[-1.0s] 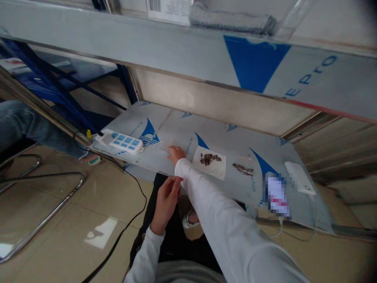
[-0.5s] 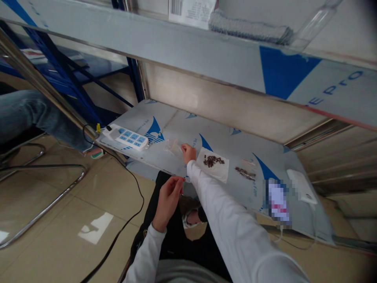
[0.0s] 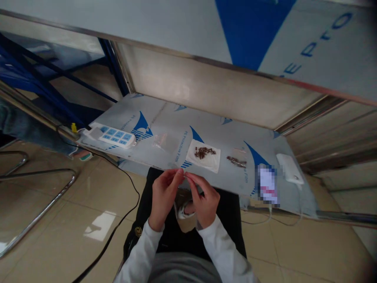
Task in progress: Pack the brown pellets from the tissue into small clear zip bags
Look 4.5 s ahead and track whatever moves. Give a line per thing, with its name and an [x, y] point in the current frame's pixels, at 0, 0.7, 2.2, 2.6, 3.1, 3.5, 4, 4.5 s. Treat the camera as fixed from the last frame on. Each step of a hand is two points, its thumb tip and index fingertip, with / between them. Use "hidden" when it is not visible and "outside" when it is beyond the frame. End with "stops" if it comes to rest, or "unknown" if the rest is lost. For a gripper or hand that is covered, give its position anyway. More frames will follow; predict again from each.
small clear zip bag: [184, 180] [199, 185] [192, 192] [188, 191] [185, 188] [189, 183] [190, 187] [187, 187]
left hand: [181, 172]/[182, 172] [199, 187]/[200, 184] [200, 193]/[198, 187] [198, 193]/[195, 188] [196, 190]/[192, 185] [198, 182]/[193, 176] [195, 187]/[194, 184] [192, 187]/[190, 187]
right hand: [191, 182]/[186, 175] [203, 184]/[198, 181] [209, 168]/[207, 166] [202, 155]/[202, 152] [206, 155]/[202, 153] [204, 169]/[199, 166] [194, 187]/[191, 190] [189, 187]/[186, 190]

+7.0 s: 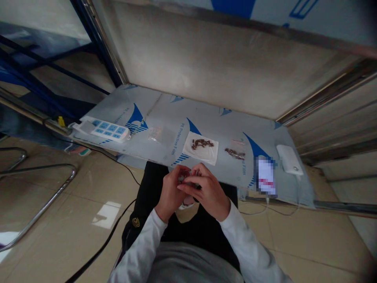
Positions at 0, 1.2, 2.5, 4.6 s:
small clear zip bag: [183, 180] [192, 183] [192, 184] [234, 150]
left hand: [190, 181]/[189, 173] [190, 177]/[190, 176] [195, 181]/[194, 180] [176, 166]/[174, 171]
right hand: [181, 185]/[181, 186] [195, 181]/[193, 180] [199, 183]/[198, 184] [207, 147]/[207, 153]

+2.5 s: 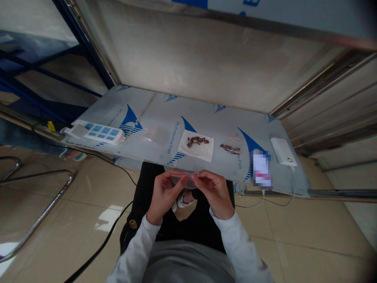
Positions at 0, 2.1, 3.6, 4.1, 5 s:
small clear zip bag: [187, 181] [231, 145] stops
left hand: [189, 178]/[189, 177] [170, 165]/[169, 169] [151, 167]/[156, 184] stops
right hand: [193, 179]/[192, 180] [201, 144]/[202, 150] [158, 135]/[157, 135] [162, 130]/[162, 132] [160, 129]/[160, 132]

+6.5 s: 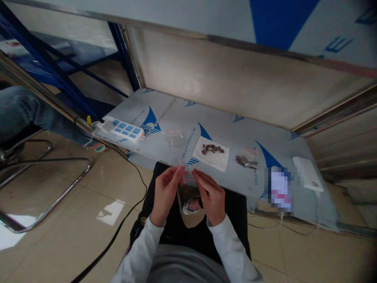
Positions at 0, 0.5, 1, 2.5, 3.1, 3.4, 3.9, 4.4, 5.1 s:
small clear zip bag: [188, 177] [200, 183] [201, 186] [201, 197] [200, 198] [194, 189] [190, 187] [189, 187] [195, 181]
left hand: [181, 169]/[184, 171] [203, 180]/[202, 178] [205, 181]/[202, 182] [208, 202]/[211, 187] [203, 200]/[206, 192] [202, 191]/[200, 185] [199, 189]/[197, 183] [198, 189]/[195, 183] [203, 182]/[199, 174]
right hand: [199, 183]/[191, 173] [201, 185]/[202, 177] [206, 187]/[199, 179] [205, 194]/[202, 185] [202, 200]/[201, 203] [221, 155]/[221, 149] [220, 151]/[219, 146] [221, 152]/[220, 149] [211, 160]/[211, 154]

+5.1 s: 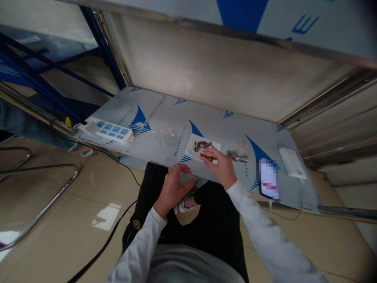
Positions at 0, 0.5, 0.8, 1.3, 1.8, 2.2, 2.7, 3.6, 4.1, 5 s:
small clear zip bag: [186, 178] [190, 183] [186, 180] [181, 180] [183, 179] [182, 184] [179, 185] [185, 188] [181, 188] [209, 167]
left hand: [193, 179]/[189, 172] [196, 185]/[196, 176] [195, 182]/[191, 174] [191, 179]/[186, 174] [191, 182]/[191, 174] [193, 183]/[187, 176] [192, 186]/[186, 177] [198, 190]/[192, 182] [195, 190]/[188, 181] [215, 167]/[213, 160]
right hand: [201, 157]/[201, 151] [189, 180]/[187, 179] [193, 170]/[189, 169] [212, 146]/[210, 145] [181, 187]/[179, 186] [214, 143]/[213, 139] [211, 143]/[208, 142] [208, 156]/[206, 153] [203, 147]/[200, 145] [207, 167]/[204, 160]

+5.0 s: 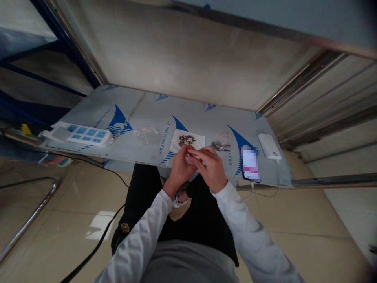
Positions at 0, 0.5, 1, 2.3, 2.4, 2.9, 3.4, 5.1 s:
small clear zip bag: [191, 160] [192, 159] [185, 159] [187, 159] [188, 159] [192, 159] [192, 162] [211, 143]
left hand: [198, 159]/[195, 152] [188, 147]/[190, 147] [184, 146]/[183, 150] [188, 153]/[186, 154] [188, 151]/[188, 154] [187, 148]/[189, 158] [193, 152]/[193, 156] [136, 148]/[140, 158]
right hand: [189, 159]/[185, 153] [195, 148]/[195, 148] [189, 151]/[187, 152] [188, 149]/[187, 156] [190, 148]/[190, 156] [196, 151]/[192, 157] [194, 152]/[193, 153] [156, 132]/[156, 132]

